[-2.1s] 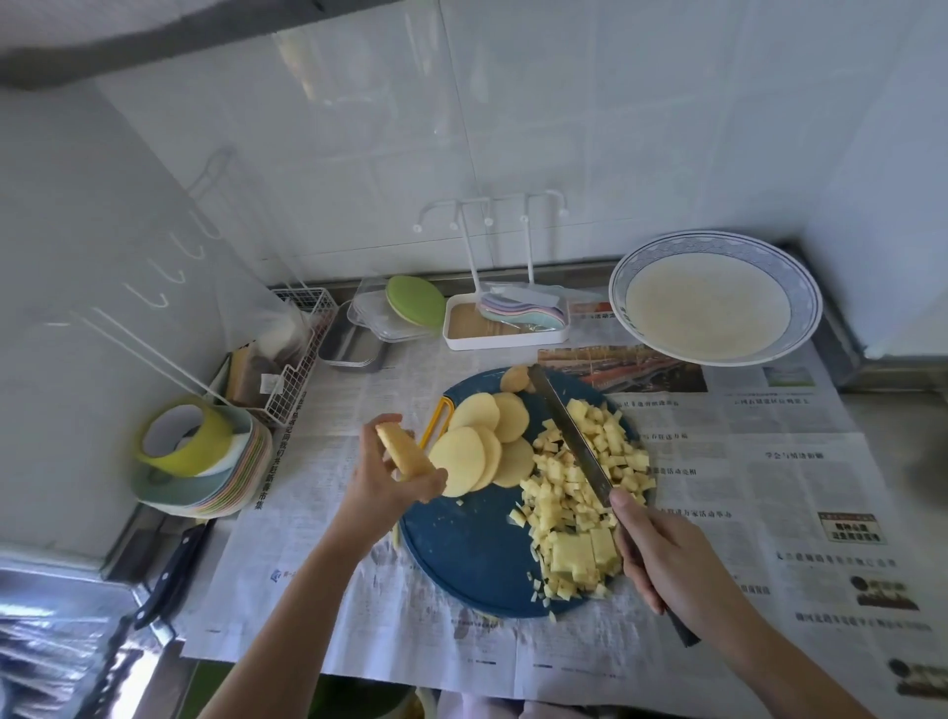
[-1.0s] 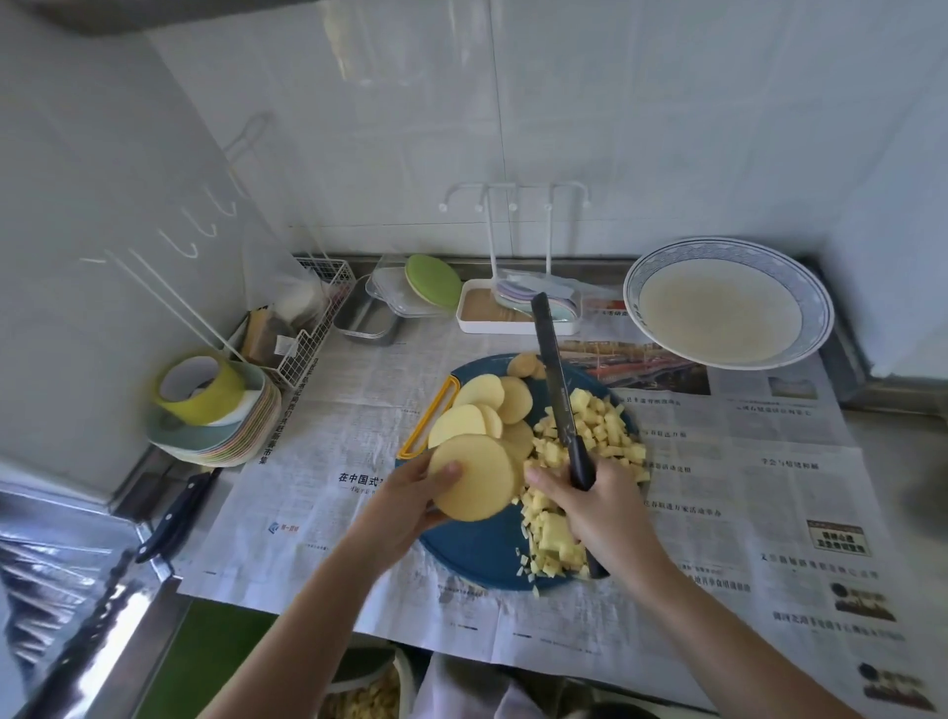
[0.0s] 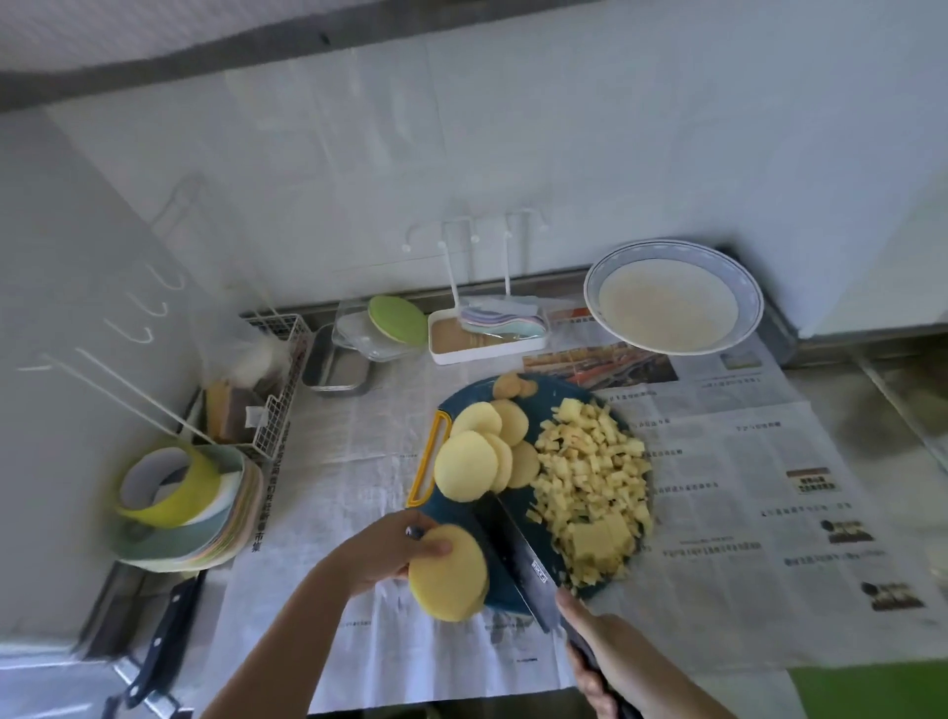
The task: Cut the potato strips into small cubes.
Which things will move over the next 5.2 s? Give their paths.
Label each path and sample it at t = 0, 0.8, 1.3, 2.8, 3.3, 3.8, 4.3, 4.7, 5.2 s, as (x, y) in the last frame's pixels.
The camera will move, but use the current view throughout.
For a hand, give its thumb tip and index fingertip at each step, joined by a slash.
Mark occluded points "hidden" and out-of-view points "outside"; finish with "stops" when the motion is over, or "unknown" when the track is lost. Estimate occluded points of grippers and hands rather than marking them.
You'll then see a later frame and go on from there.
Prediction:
black kitchen knife: (551, 600) (615, 553) (618, 536) (553, 601) (612, 574) (601, 561) (530, 597) (523, 596) (519, 587)
stack of potato slices: (449, 572) (475, 552) (475, 552) (473, 561) (475, 558) (476, 561) (473, 557) stops
loose pile of round potato slices: (480, 451) (492, 443) (496, 417) stops
left hand: (452, 545)/(444, 538) (507, 494)/(460, 411) (512, 454)/(470, 384) (507, 584)/(440, 513) (495, 563)/(439, 507) (489, 549)/(451, 509) (489, 545)/(454, 519) stops
right hand: (547, 588)/(584, 675) (610, 558)/(624, 631) (613, 546)/(625, 615) (557, 597)/(573, 677) (625, 558)/(646, 634) (613, 565)/(637, 636) (541, 641)/(560, 684) (537, 641)/(552, 685) (535, 616)/(552, 675)

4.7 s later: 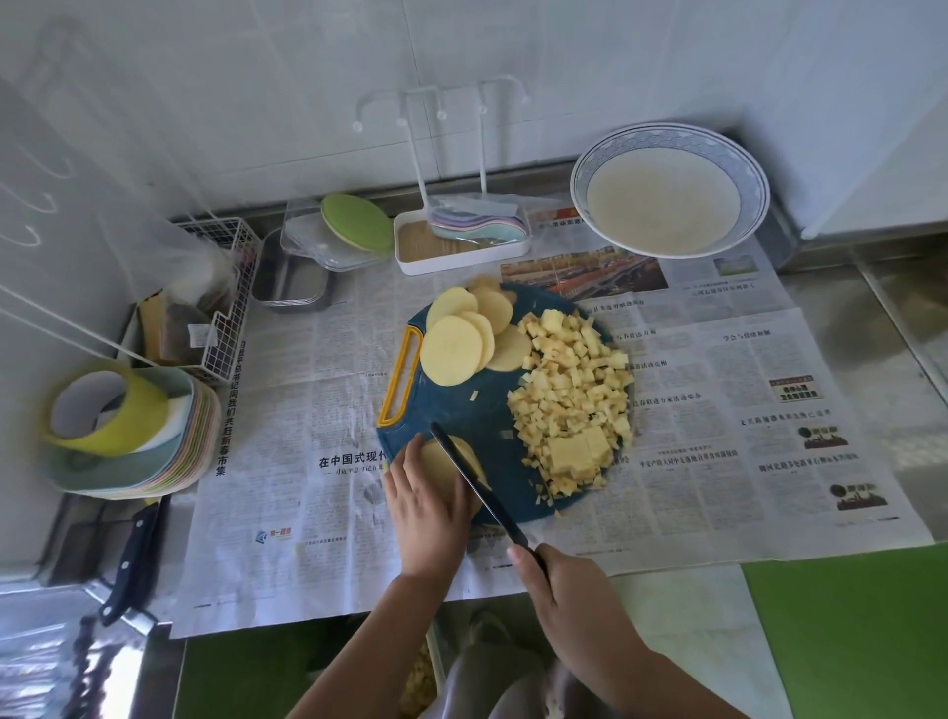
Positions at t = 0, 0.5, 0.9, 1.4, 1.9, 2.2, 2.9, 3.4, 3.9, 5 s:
black kitchen knife: (499, 513) (495, 504) (496, 469) (486, 499) (488, 508) (481, 501) (490, 481) (479, 512) (472, 500) (475, 513)
left hand: (461, 468)/(422, 440) (459, 465)/(424, 444) (452, 464)/(422, 443) (446, 460)/(426, 442) (453, 462)/(424, 445) (444, 461)/(428, 445) (444, 459)/(426, 441) (447, 477)/(422, 447) (443, 469)/(424, 445) (440, 470)/(424, 448)
right hand: (513, 555)/(528, 592) (512, 532)/(527, 583) (505, 493)/(535, 551) (510, 530)/(526, 578) (510, 549)/(523, 593) (502, 537)/(513, 585) (505, 505)/(540, 563) (499, 546)/(512, 591) (491, 524)/(499, 570) (496, 544)/(515, 599)

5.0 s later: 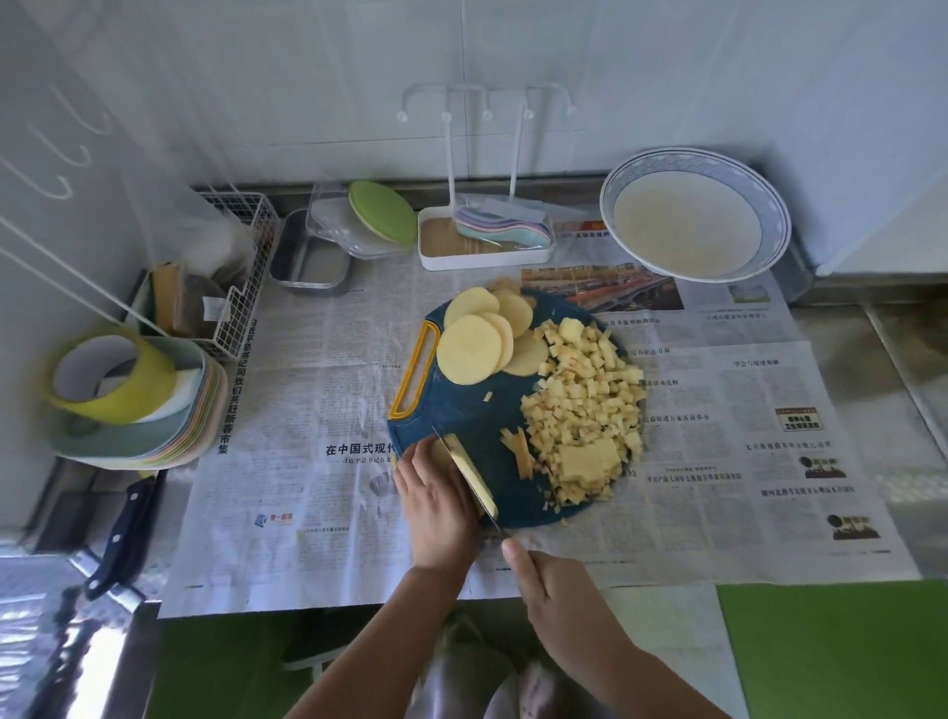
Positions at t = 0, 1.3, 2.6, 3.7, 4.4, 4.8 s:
black kitchen knife: (489, 513) (511, 487) (498, 509) (496, 487) (476, 508) (469, 498)
right hand: (509, 546)/(523, 602) (526, 508)/(544, 577) (508, 517)/(531, 586) (498, 492)/(527, 562) (495, 541)/(509, 603) (484, 524)/(479, 563)

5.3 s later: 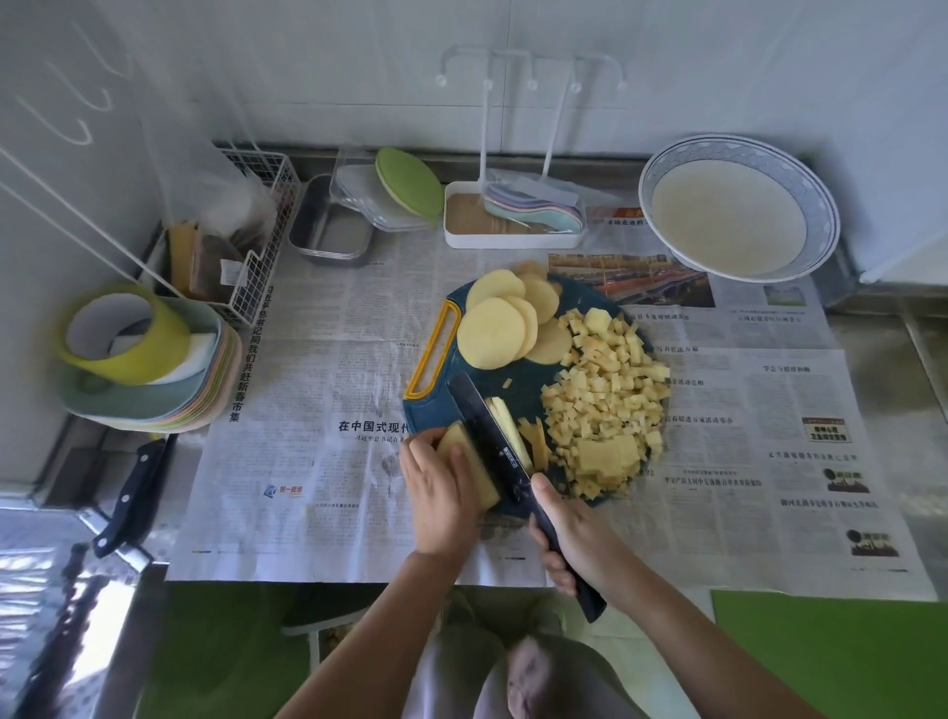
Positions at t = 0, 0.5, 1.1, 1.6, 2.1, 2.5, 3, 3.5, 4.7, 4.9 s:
black kitchen knife: (515, 477) (498, 502) (482, 477) (524, 472) (548, 475) (512, 485) (526, 482) (489, 506) (500, 489) (502, 495)
stack of potato slices: (472, 463) (481, 465) (471, 455) (468, 457) (491, 459) (480, 459) stops
left hand: (453, 444)/(449, 442) (447, 445)/(447, 447) (458, 460)/(452, 443) (449, 447)/(441, 426) (455, 437)/(451, 409) (463, 457)/(435, 423) (475, 439)/(438, 405) (449, 447)/(440, 449) (445, 449)/(443, 452) (437, 446)/(441, 449)
right hand: (530, 476)/(542, 546) (518, 524)/(523, 584) (490, 499)/(495, 540) (539, 467)/(550, 539) (561, 484)/(577, 561) (525, 503)/(545, 577) (538, 491)/(544, 578) (500, 541)/(515, 606) (515, 488)/(524, 563) (512, 506)/(534, 578)

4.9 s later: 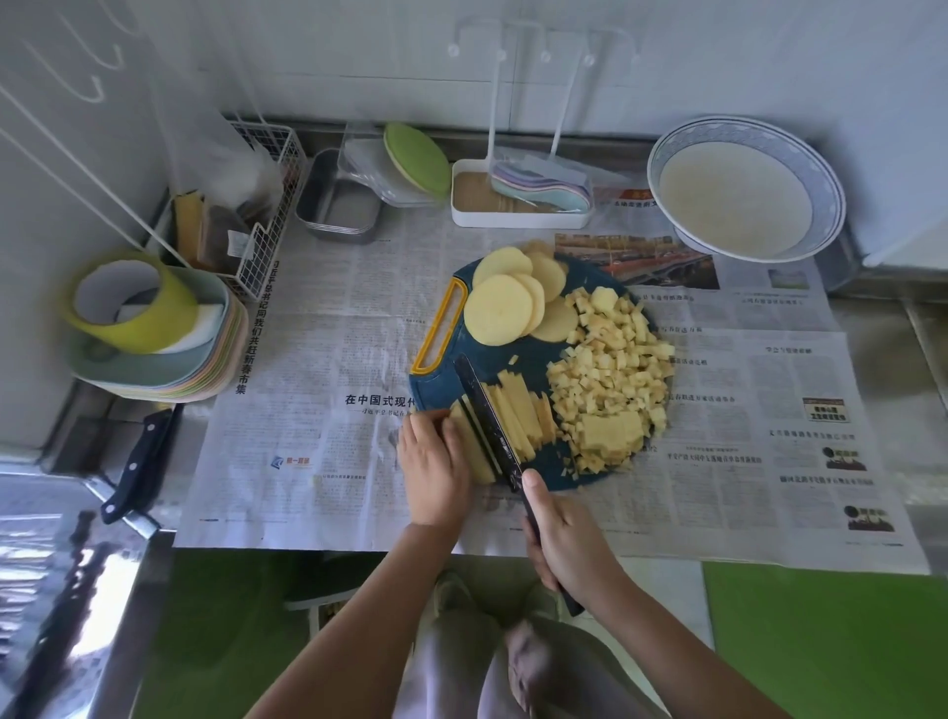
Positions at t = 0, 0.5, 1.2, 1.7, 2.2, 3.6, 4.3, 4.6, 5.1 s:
black kitchen knife: (510, 465) (491, 481) (483, 463) (504, 471) (484, 482) (495, 472) (478, 482) (476, 481) (470, 478)
left hand: (445, 418)/(448, 423) (442, 422)/(445, 432) (446, 418)/(448, 432) (445, 418)/(444, 429) (446, 435)/(445, 453) (440, 430)/(432, 466) (425, 457)/(441, 447) (417, 469)/(438, 454) (380, 521)/(411, 498)
right hand: (520, 475)/(540, 547) (501, 510)/(512, 576) (484, 477)/(488, 528) (514, 478)/(515, 548) (495, 502)/(510, 571) (508, 476)/(516, 552) (486, 499)/(513, 567) (485, 499)/(507, 567) (486, 499)/(500, 570)

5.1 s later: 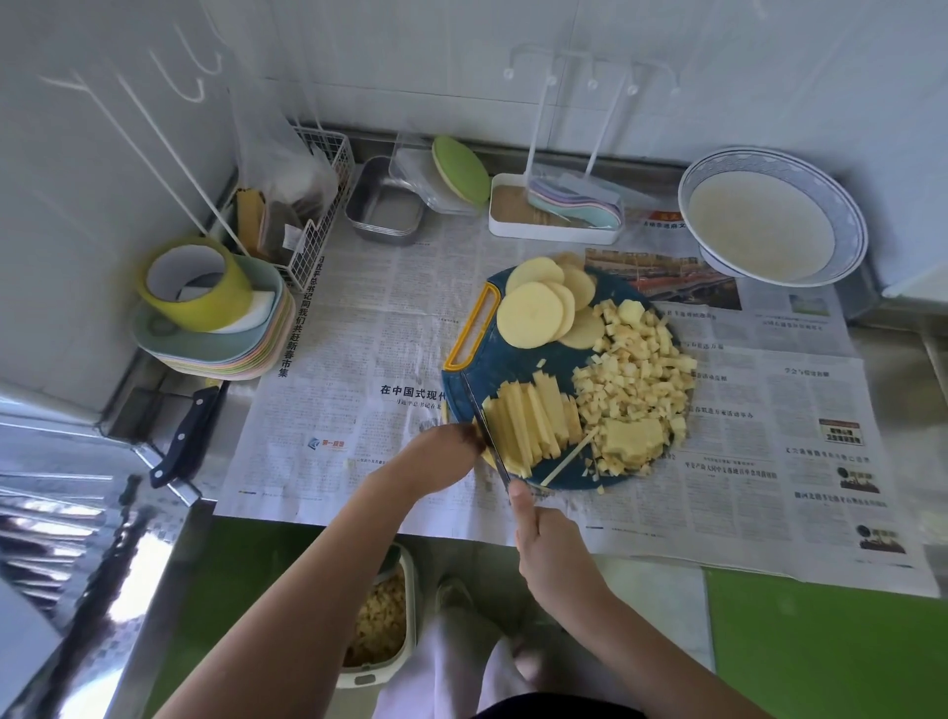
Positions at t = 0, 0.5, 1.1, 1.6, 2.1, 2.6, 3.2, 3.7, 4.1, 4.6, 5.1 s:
black kitchen knife: (501, 467) (500, 463) (498, 463) (500, 460) (505, 464) (570, 442) (601, 439) (623, 441) (628, 439) (646, 444) (655, 453)
left hand: (406, 507)/(437, 486) (464, 440)/(479, 437) (465, 437)/(477, 434) unknown
right hand: (515, 486)/(524, 556) (511, 477)/(521, 548) (510, 479)/(515, 546) (512, 471)/(517, 527) (521, 476)/(526, 531) (583, 439)/(573, 511) (609, 438)/(597, 504) (632, 441)/(614, 507) (636, 438)/(619, 501) (654, 448)/(634, 510) (665, 457)/(641, 518)

